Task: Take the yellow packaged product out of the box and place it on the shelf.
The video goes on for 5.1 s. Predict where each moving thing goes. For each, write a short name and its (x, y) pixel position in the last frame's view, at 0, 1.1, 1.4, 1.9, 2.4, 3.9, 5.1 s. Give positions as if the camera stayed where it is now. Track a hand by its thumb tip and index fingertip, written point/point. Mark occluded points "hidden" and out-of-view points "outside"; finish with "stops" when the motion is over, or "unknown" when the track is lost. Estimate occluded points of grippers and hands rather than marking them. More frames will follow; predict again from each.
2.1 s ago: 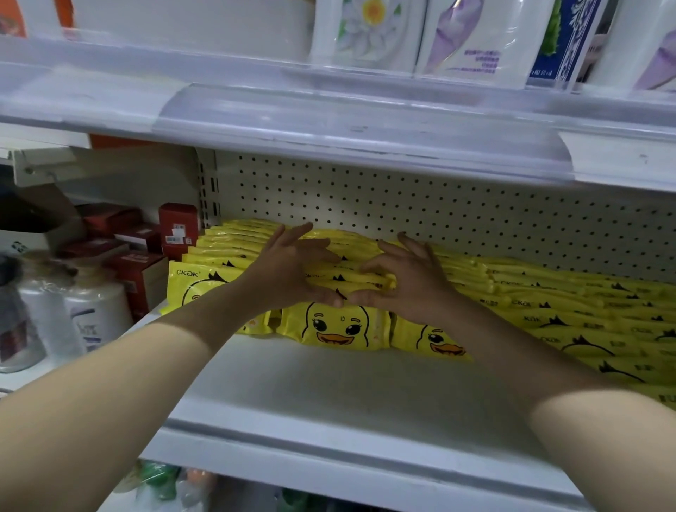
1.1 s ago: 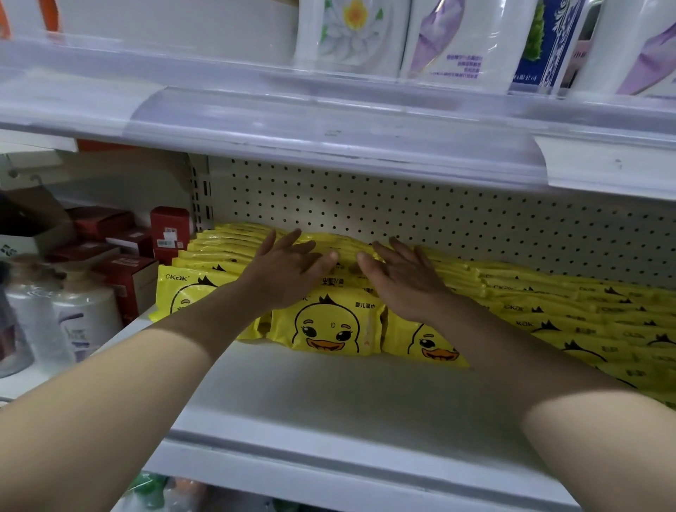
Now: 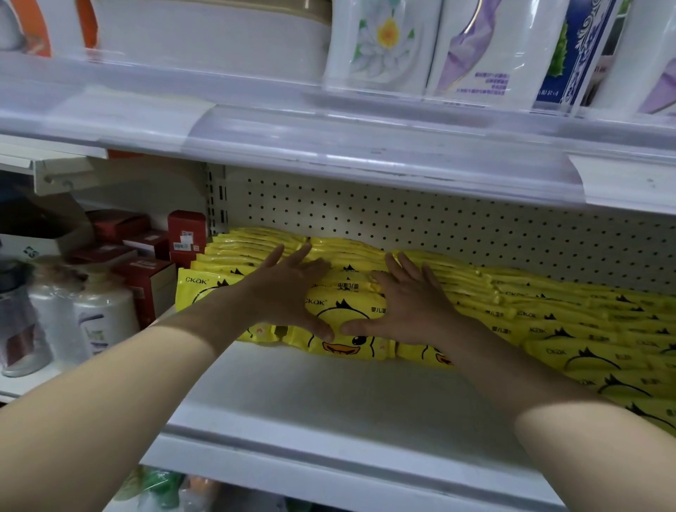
row of yellow duck wipe packs: (586, 357) (586, 357) (586, 357) (586, 357) (586, 357) (572, 360) (559, 345)
left hand: (333, 339)/(331, 258) (292, 327)/(289, 230) (343, 337)/(323, 243) (583, 466)/(481, 352) outside/(614, 345) (575, 416)/(563, 297) (548, 397)/(544, 285)
right hand: (341, 330)/(366, 269) (350, 319)/(375, 259) (425, 342)/(443, 278) outside outside (607, 424)/(591, 307) (616, 409)/(593, 295)

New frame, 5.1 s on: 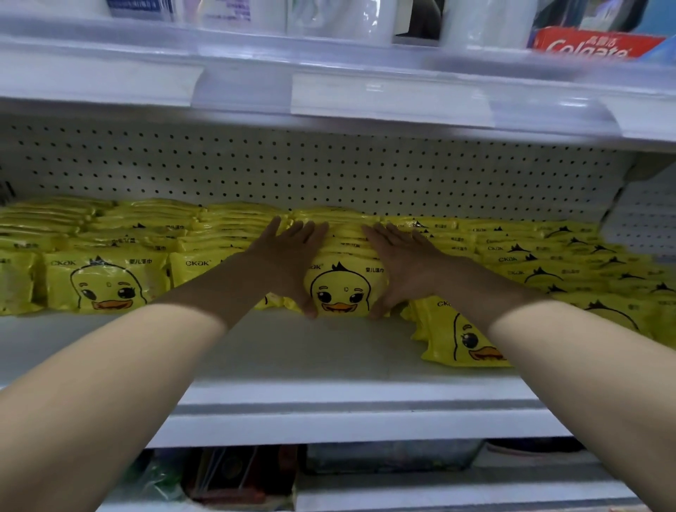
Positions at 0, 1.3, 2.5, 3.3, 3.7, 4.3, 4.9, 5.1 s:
row of yellow duck wipe packs: (465, 311) (465, 311) (465, 311) (465, 311) (465, 311) (465, 311) (474, 312) (464, 296)
left hand: (314, 318)/(323, 219) (324, 309)/(332, 215) (335, 243)/(332, 238) (345, 273)/(337, 227) (336, 302)/(331, 222) (369, 294)/(354, 215) (473, 366)/(455, 257) (464, 351)/(450, 243)
right hand: (371, 318)/(366, 223) (345, 309)/(347, 218) (357, 241)/(363, 238) (350, 272)/(362, 227) (347, 296)/(370, 221) (395, 265)/(422, 203) (510, 364)/(481, 260) (489, 345)/(468, 248)

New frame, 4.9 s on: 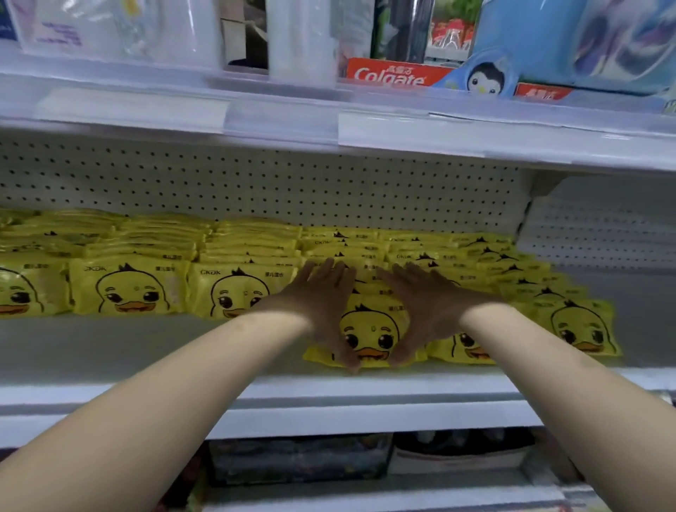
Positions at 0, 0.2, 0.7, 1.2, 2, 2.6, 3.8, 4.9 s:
row of yellow duck wipe packs: (365, 315) (361, 300) (355, 291) (350, 276) (348, 278) (349, 275) (350, 278) (336, 275)
left hand: (356, 365)/(353, 263) (353, 351)/(350, 250) (345, 330)/(341, 237) (342, 311)/(337, 225) (326, 316)/(326, 227) (346, 309)/(335, 224) (346, 271)/(336, 258) (454, 321)/(419, 238)
right hand: (389, 363)/(377, 266) (378, 346)/(368, 255) (367, 328)/(361, 243) (359, 308)/(361, 229) (374, 314)/(366, 230) (352, 308)/(364, 227) (367, 269)/(369, 258) (464, 307)/(459, 234)

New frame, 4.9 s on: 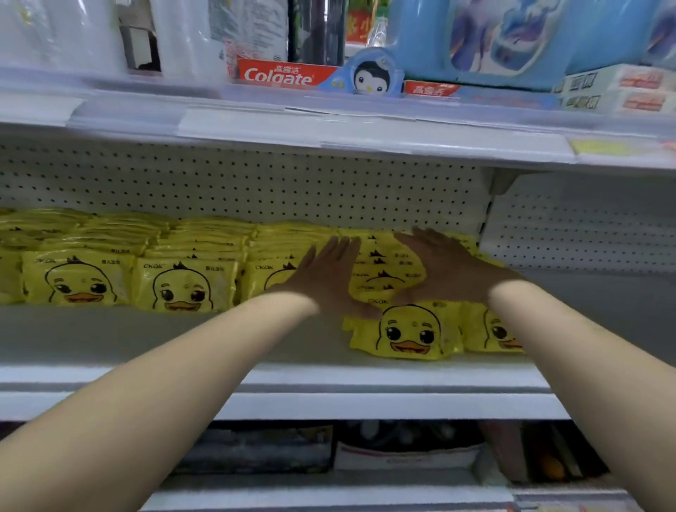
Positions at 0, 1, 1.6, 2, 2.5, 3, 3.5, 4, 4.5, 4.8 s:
row of yellow duck wipe packs: (396, 306) (394, 279) (388, 281) (383, 274) (381, 271) (392, 272) stops
left hand: (380, 314)/(355, 234) (399, 311)/(370, 230) (379, 318)/(370, 233) (373, 311)/(368, 229) (371, 304)/(366, 230) (388, 272)/(374, 236) (381, 269)/(375, 266) (381, 255)/(379, 247) (377, 239)/(376, 237) (378, 247)/(375, 245)
right hand: (391, 301)/(396, 230) (402, 305)/(408, 236) (397, 315)/(396, 237) (392, 308)/(389, 233) (389, 303)/(386, 230) (407, 260)/(401, 238) (394, 267)/(402, 264) (392, 255)/(395, 249) (397, 243)/(400, 240) (388, 250)/(391, 244)

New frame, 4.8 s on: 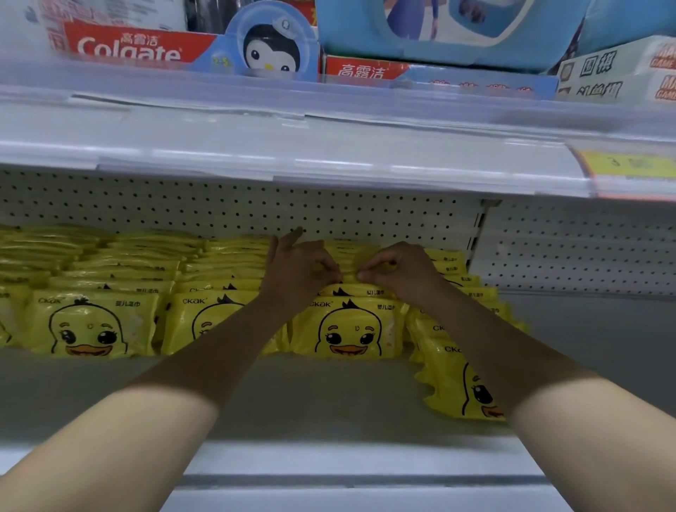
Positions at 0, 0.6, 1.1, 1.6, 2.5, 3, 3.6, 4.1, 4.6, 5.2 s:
row of yellow duck wipe packs: (461, 357) (461, 357) (461, 357) (461, 357) (459, 318) (442, 304) (443, 303) (448, 300) (444, 297) (454, 301)
left hand: (341, 273)/(338, 271) (340, 342)/(338, 252) (363, 353)/(358, 251) (508, 355)/(458, 274) (466, 366)/(444, 272) (434, 345)/(423, 250) (435, 342)/(421, 247) (444, 343)/(418, 245) (443, 337)/(428, 246) (452, 293)/(441, 276)
right hand: (352, 276)/(356, 270) (360, 339)/(364, 258) (376, 331)/(386, 242) (517, 355)/(505, 274) (473, 369)/(465, 281) (452, 343)/(454, 253) (461, 344)/(452, 250) (468, 340)/(469, 245) (453, 335)/(450, 247) (476, 294)/(474, 280)

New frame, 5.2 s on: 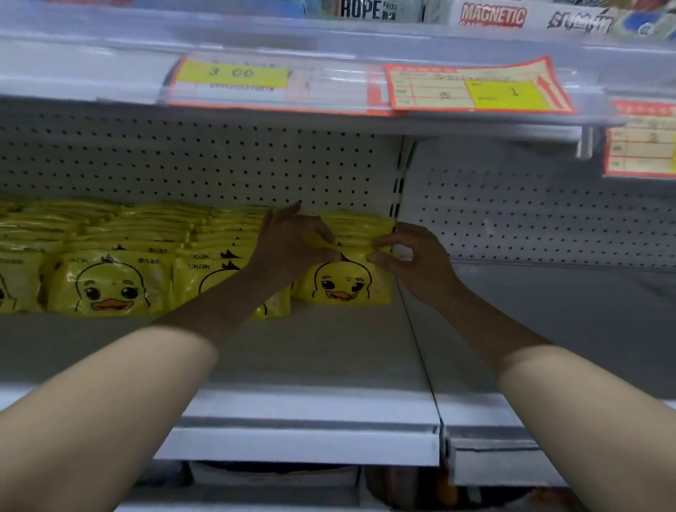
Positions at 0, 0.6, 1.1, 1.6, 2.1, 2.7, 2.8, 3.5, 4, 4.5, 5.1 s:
left hand: (340, 255)/(333, 239) (339, 256)/(320, 251) (332, 240)/(324, 237) (328, 265)/(321, 247) (325, 259)/(315, 255) (326, 305)/(340, 216) (329, 302)/(340, 214) (318, 293)/(305, 201) (215, 316)/(204, 214) (218, 316)/(226, 216) (200, 321)/(222, 219)
right hand: (365, 256)/(372, 244) (362, 251)/(366, 247) (357, 240)/(360, 234) (352, 258)/(359, 240) (361, 253)/(365, 252) (347, 308)/(359, 220) (346, 305)/(359, 217) (354, 283)/(379, 215) (252, 305)/(271, 223) (246, 310)/(267, 223) (257, 321)/(267, 227)

